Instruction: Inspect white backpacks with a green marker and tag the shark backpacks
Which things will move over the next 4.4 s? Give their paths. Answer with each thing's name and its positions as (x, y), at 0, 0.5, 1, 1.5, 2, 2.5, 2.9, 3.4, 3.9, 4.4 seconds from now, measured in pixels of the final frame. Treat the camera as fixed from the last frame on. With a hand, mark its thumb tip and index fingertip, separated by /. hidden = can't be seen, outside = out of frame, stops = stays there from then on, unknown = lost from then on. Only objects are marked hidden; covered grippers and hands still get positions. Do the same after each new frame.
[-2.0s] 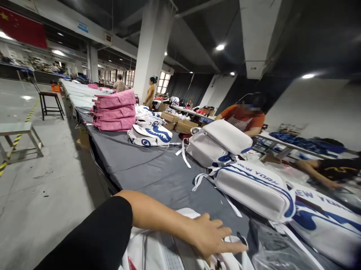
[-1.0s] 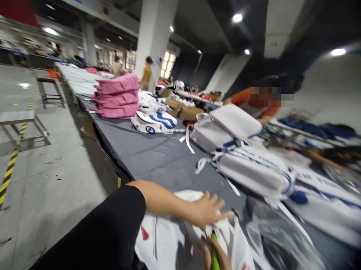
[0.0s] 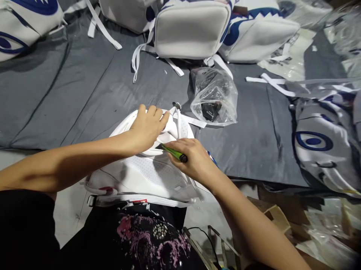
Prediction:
white backpack with blue shark print: (151, 167) (156, 163) (154, 163) (152, 163) (155, 162) (163, 164) (166, 169) (172, 169) (173, 165) (176, 166)
green marker: (174, 153) (167, 151) (170, 152) (170, 149) (168, 149) (166, 154) (160, 163) (160, 156) (155, 157) (148, 152)
left hand: (159, 131)/(167, 112) (155, 132)/(168, 112) (158, 132)/(169, 113) (160, 132)/(169, 114) (159, 132)/(169, 113) (141, 145)/(167, 114) (137, 137)/(165, 115) (133, 137)/(153, 103) (135, 133)/(154, 105) (134, 131)/(155, 104)
right hand: (169, 152)/(163, 148) (162, 150)/(156, 144) (163, 151)/(157, 147) (164, 151)/(156, 146) (163, 149)/(156, 143) (159, 152)/(154, 145) (152, 164)/(147, 157) (153, 155)/(149, 147) (149, 155)/(144, 147) (143, 151)/(138, 143)

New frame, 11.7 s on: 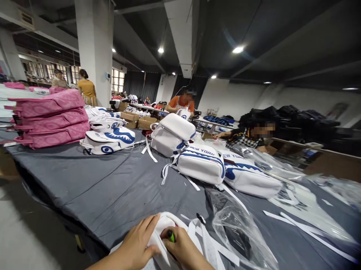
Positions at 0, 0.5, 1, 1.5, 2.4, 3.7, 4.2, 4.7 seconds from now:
white backpack with blue shark print: (172, 248) (172, 241) (171, 234) outside outside (290, 119) hidden hidden
green marker: (171, 236) (171, 240) (169, 245) (161, 233) (187, 235) hidden hidden hidden

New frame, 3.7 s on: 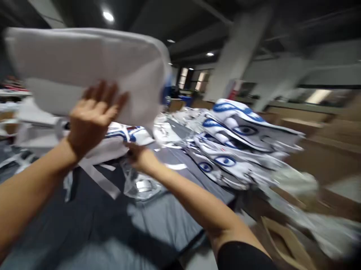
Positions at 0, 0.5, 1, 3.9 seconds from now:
green marker: hidden hidden (237, 196) (139, 241)
stack of flat shark backpacks: (243, 144) (243, 144) (245, 144) (205, 162)

